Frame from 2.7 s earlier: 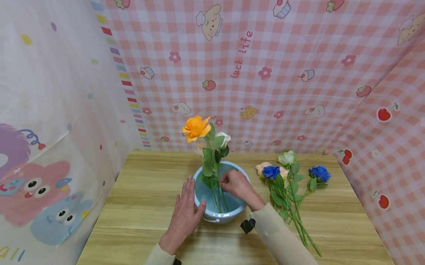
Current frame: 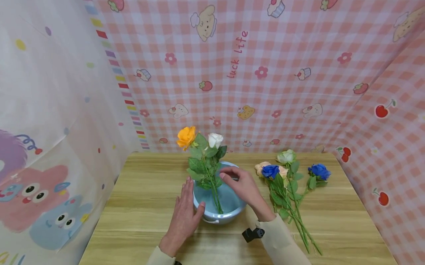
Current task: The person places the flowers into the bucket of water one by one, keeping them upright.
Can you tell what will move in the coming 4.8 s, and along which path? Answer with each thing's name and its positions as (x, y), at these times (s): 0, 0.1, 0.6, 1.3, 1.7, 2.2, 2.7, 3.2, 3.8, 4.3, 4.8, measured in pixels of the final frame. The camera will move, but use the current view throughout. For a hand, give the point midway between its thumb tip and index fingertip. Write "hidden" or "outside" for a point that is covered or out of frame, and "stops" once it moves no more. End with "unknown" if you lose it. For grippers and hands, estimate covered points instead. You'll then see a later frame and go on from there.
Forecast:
right hand: (219, 172) (223, 171) (240, 174) (267, 182) (280, 187) (289, 191) (291, 196) (288, 203) (286, 206) (287, 206) (289, 203)

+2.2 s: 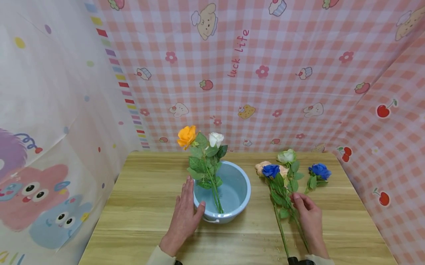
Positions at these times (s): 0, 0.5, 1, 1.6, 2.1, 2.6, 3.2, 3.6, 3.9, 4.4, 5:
blue rose: (271, 170) (271, 170) (271, 170) (271, 170) (271, 170) (275, 165) (277, 157) (278, 152) (279, 149) (278, 142) (276, 133)
right hand: (289, 191) (292, 196) (288, 203) (286, 205) (287, 206) (289, 202) (290, 197) (288, 193) (285, 191) (279, 186) (272, 180)

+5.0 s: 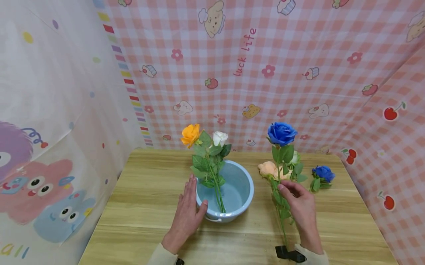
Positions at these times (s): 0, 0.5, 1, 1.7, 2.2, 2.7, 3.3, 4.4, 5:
blue rose: (282, 133) (279, 128) (279, 119) (279, 107) (264, 113) (246, 123) (233, 136) (209, 138) (208, 139)
right hand: (275, 181) (270, 177) (264, 169) (258, 160) (245, 162) (235, 168) (225, 173) (216, 177) (216, 178)

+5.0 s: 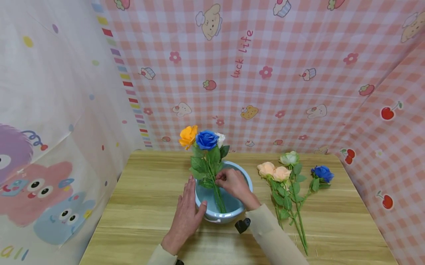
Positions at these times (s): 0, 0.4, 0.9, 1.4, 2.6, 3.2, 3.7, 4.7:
right hand: (215, 179) (215, 178) (223, 175) (237, 178) (274, 189) (287, 191) (295, 195) (299, 204)

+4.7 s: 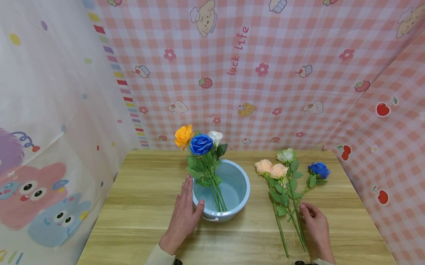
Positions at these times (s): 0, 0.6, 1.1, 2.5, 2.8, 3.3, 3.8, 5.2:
pale green rose: (286, 155) (286, 155) (286, 155) (287, 156) (287, 153) (294, 143) (297, 135) (296, 117)
right hand: (296, 201) (294, 204) (293, 204) (294, 205) (294, 205) (297, 203) (297, 199) (287, 190)

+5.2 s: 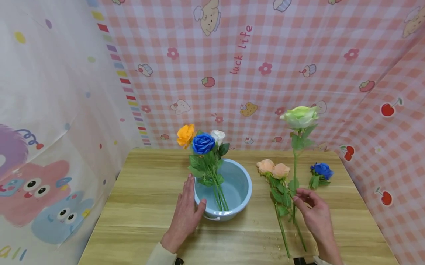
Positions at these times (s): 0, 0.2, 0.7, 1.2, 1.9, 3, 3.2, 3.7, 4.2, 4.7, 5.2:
pale green rose: (299, 117) (295, 117) (277, 113) (262, 111) (270, 92) (264, 105) (252, 110) (233, 117) (226, 112) (214, 112) (221, 119)
right hand: (290, 190) (284, 190) (268, 188) (258, 186) (256, 176) (236, 176) (233, 179) (227, 180) (223, 177) (220, 177) (221, 180)

